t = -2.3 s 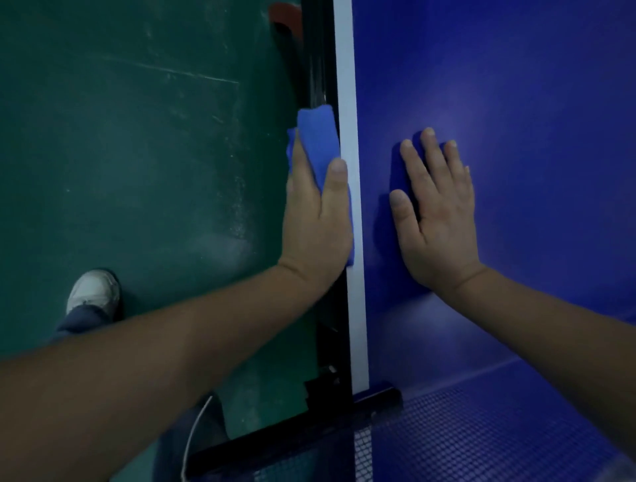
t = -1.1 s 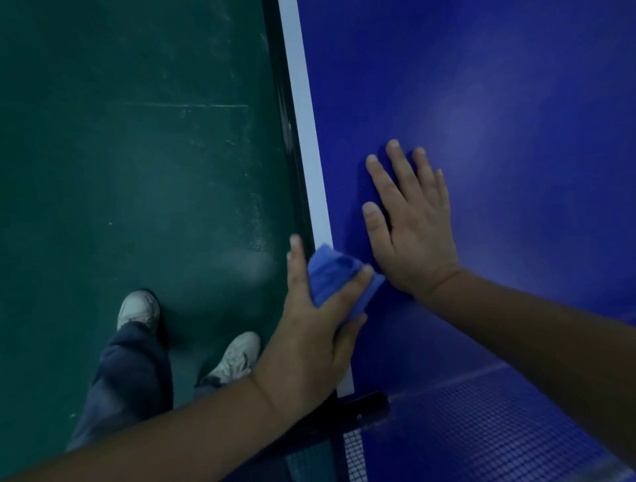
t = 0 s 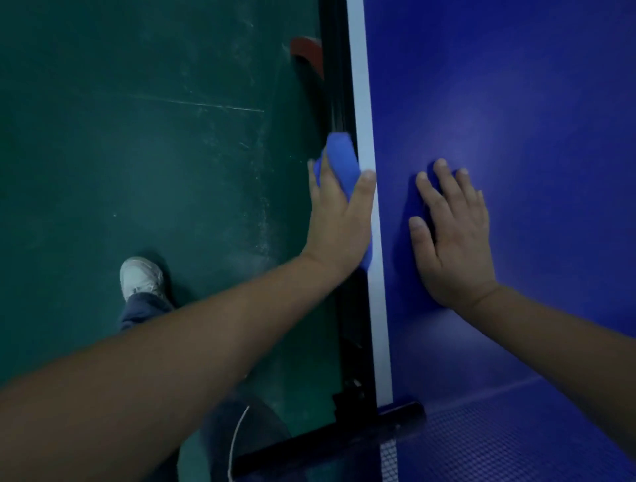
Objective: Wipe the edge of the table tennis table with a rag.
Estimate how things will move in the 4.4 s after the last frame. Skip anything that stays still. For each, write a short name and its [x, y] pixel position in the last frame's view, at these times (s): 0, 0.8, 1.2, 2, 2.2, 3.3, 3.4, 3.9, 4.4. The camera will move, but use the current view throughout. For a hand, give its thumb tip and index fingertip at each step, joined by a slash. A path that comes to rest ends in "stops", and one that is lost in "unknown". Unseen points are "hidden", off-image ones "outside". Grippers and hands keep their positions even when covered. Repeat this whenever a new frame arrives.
folded blue rag: [345, 184] [351, 250] [340, 102] [342, 127] outside [344, 11] outside outside outside
left hand: [367, 170]/[328, 148] [380, 256]/[327, 210] [336, 98]/[314, 77] [350, 127]/[329, 94] outside [352, 1]/outside outside outside outside
right hand: [418, 216]/[424, 175] [408, 88]/[414, 57] [396, 60]/[407, 25] [400, 66]/[409, 29] [400, 65]/[411, 25] [397, 66]/[406, 30] [396, 69]/[407, 34] outside outside

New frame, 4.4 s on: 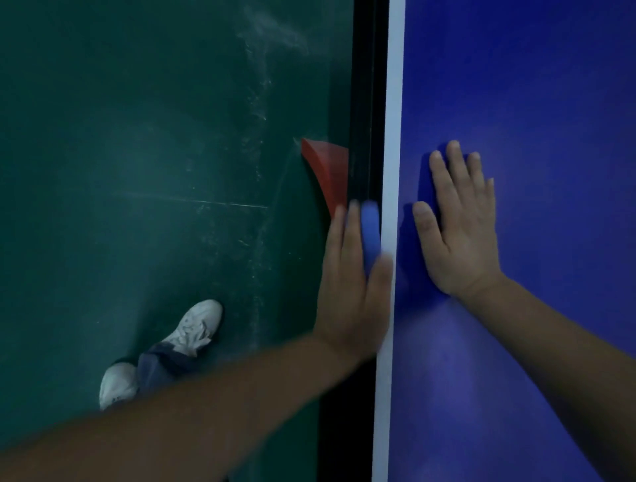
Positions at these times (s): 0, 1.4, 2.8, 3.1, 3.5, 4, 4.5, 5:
folded blue rag: [371, 248] [369, 227] [373, 70] outside outside outside outside outside
left hand: [386, 248]/[359, 198] [381, 236]/[363, 188] [393, 69]/[365, 35] outside outside outside [397, 3]/outside outside
right hand: [422, 198]/[439, 152] [421, 184]/[434, 144] outside outside outside outside outside outside

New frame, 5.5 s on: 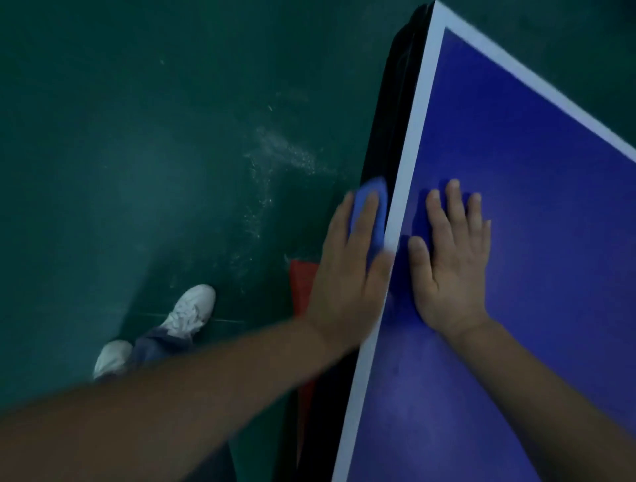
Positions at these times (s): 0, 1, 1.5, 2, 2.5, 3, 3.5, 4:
folded blue rag: [373, 227] [403, 106] [409, 71] [413, 65] [377, 75] [384, 53] [400, 9] [431, 34]
left hand: [387, 244]/[369, 189] [414, 116]/[399, 70] [421, 74]/[406, 28] [420, 67]/[415, 30] [377, 79]/[385, 60] [385, 44]/[380, 18] outside [442, 20]/[458, 24]
right hand: [419, 233]/[436, 191] [420, 233]/[433, 194] [458, 77]/[473, 42] [458, 80]/[476, 38] [458, 79]/[475, 38] [458, 80]/[474, 45] [458, 82]/[471, 48] [472, 83]/[493, 73]

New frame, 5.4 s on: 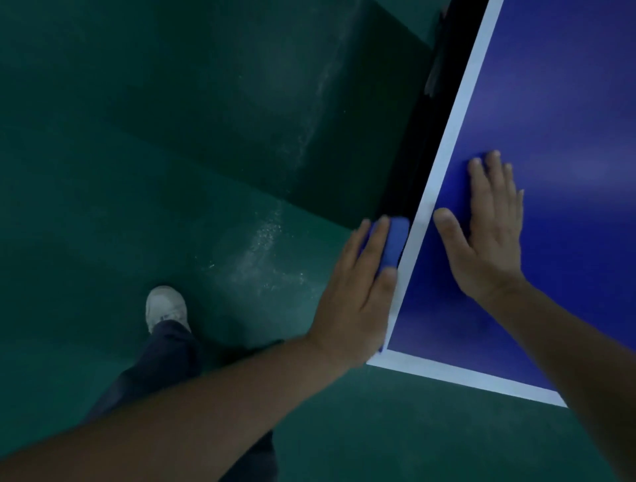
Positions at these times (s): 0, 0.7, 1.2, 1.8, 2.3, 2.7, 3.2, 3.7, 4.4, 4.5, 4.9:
folded blue rag: [389, 263] [416, 155] [432, 128] [412, 153] [449, 88] [453, 71] [455, 75] [448, 98] [476, 27] outside outside
left hand: [387, 263]/[383, 216] [406, 152]/[401, 115] [430, 121]/[421, 85] [414, 150]/[400, 121] [454, 85]/[433, 58] [458, 64]/[453, 28] [464, 73]/[458, 28] [458, 110]/[451, 58] [483, 26]/outside outside outside
right hand: [446, 205]/[481, 158] [460, 195]/[485, 159] [461, 196]/[486, 160] [458, 195]/[482, 161] [478, 152]/[496, 126] [505, 34]/[523, 8] [505, 33]/[522, 8] [505, 33]/[520, 10] [499, 40]/[513, 20] [503, 34]/[512, 21] outside

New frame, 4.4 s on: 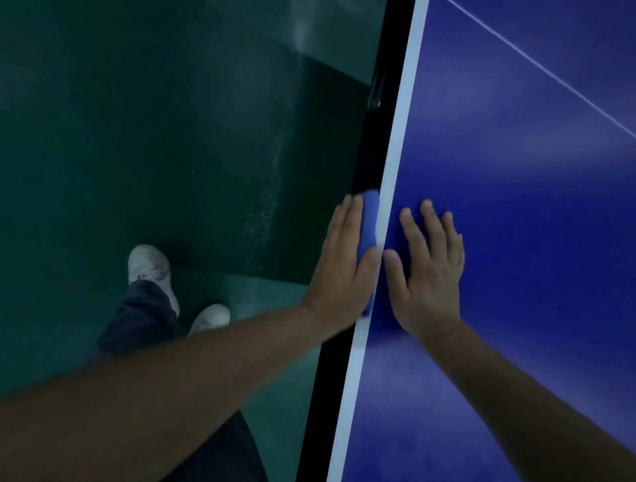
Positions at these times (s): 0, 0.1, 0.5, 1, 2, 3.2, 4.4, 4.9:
folded blue rag: [368, 241] [380, 173] [375, 193] [377, 167] [393, 94] [409, 2] outside outside
left hand: [373, 243]/[355, 196] [380, 172]/[362, 131] [386, 196]/[365, 149] [387, 174]/[364, 132] [400, 99]/[379, 57] [422, 8]/outside outside outside
right hand: [391, 249]/[406, 212] [394, 243]/[407, 211] [426, 95]/[440, 63] [425, 94]/[441, 62] [425, 97]/[441, 65] outside stops

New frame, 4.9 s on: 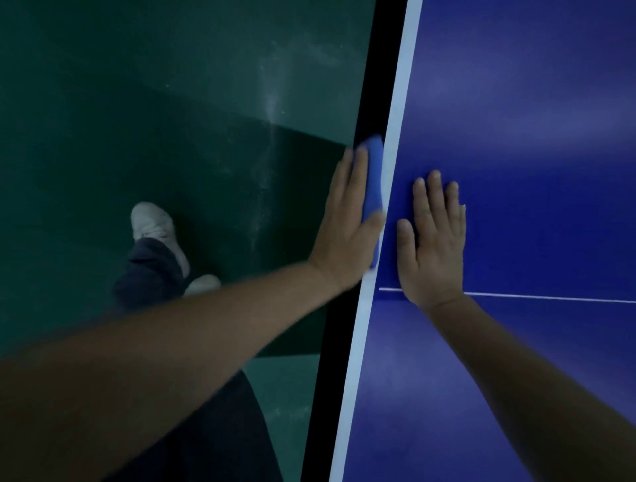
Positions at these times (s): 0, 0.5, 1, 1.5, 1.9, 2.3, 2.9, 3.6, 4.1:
folded blue rag: [373, 194] [395, 43] outside outside [392, 47] outside outside outside outside
left hand: [380, 202]/[357, 155] [405, 44]/outside outside outside [409, 49]/[381, 11] outside outside outside outside
right hand: [406, 218]/[425, 179] [439, 30]/outside [444, 20]/outside [444, 23]/outside [442, 24]/outside [443, 9]/outside outside outside outside

